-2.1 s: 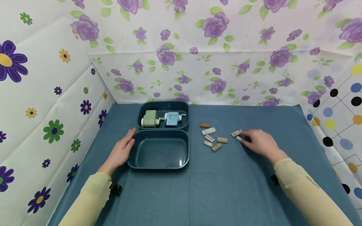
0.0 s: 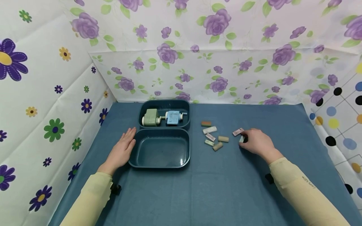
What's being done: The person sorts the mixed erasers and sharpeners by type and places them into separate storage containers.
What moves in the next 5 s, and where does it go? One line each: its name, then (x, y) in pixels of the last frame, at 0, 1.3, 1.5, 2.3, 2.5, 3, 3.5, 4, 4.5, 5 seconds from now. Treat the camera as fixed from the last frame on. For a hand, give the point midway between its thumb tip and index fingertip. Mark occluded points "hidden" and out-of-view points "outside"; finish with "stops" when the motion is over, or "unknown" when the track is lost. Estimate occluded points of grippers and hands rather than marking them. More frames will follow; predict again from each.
small light blue eraser: (242, 139) (242, 140) (241, 140) (240, 139) (238, 139) (236, 137) (234, 135) (222, 134) (189, 133) (163, 140)
right hand: (236, 139) (236, 139) (236, 140) (235, 139) (233, 139) (230, 137) (228, 135) (217, 134) (185, 132) (160, 140)

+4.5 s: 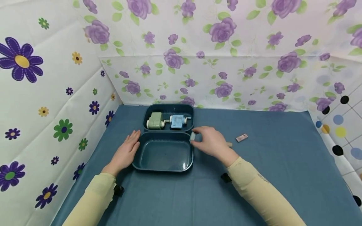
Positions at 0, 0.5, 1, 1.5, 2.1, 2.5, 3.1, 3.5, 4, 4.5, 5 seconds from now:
small light blue eraser: (193, 136) (167, 143) (157, 147) (152, 148) (147, 146) stops
right hand: (189, 136) (164, 142) (153, 147) (150, 147) (146, 146) (150, 143) (177, 128) (214, 125) (237, 129) (240, 133) (238, 135)

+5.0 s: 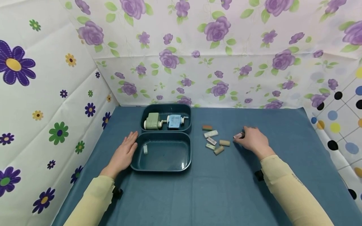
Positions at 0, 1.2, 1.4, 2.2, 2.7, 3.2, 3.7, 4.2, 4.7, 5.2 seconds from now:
pink eraser: (239, 136) (240, 136) (239, 136) (239, 136) (239, 136) (239, 136) (239, 136) (240, 136) (237, 133) (232, 132)
right hand: (236, 133) (236, 138) (236, 138) (235, 139) (236, 138) (236, 139) (235, 139) (236, 139) (233, 133) (228, 132)

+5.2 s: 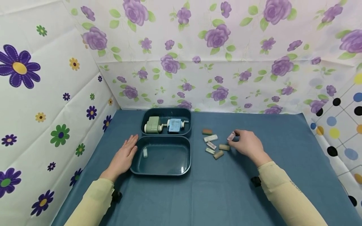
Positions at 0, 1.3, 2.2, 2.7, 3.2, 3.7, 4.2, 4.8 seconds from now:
pink eraser: (231, 136) (214, 136) (196, 135) (192, 138) (180, 142) (162, 152) (153, 155) (151, 155)
right hand: (227, 136) (210, 135) (193, 135) (189, 137) (177, 142) (160, 151) (152, 155) (149, 156)

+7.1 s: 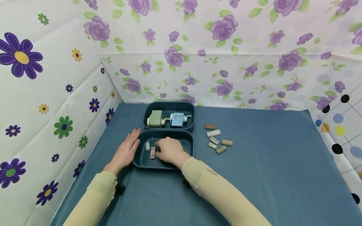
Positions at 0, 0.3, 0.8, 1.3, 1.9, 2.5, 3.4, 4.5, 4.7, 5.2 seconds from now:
right hand: (154, 147) (160, 144) (182, 139) (205, 136) (226, 141) stops

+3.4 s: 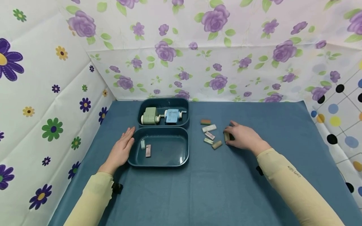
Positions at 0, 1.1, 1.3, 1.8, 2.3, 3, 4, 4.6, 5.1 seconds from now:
tan eraser: (227, 136) (227, 137) (227, 136) (228, 137) (227, 137) (228, 137) (222, 134) (210, 136) (199, 139)
right hand: (222, 137) (222, 137) (222, 137) (222, 136) (223, 136) (223, 136) (218, 133) (206, 135) (195, 139)

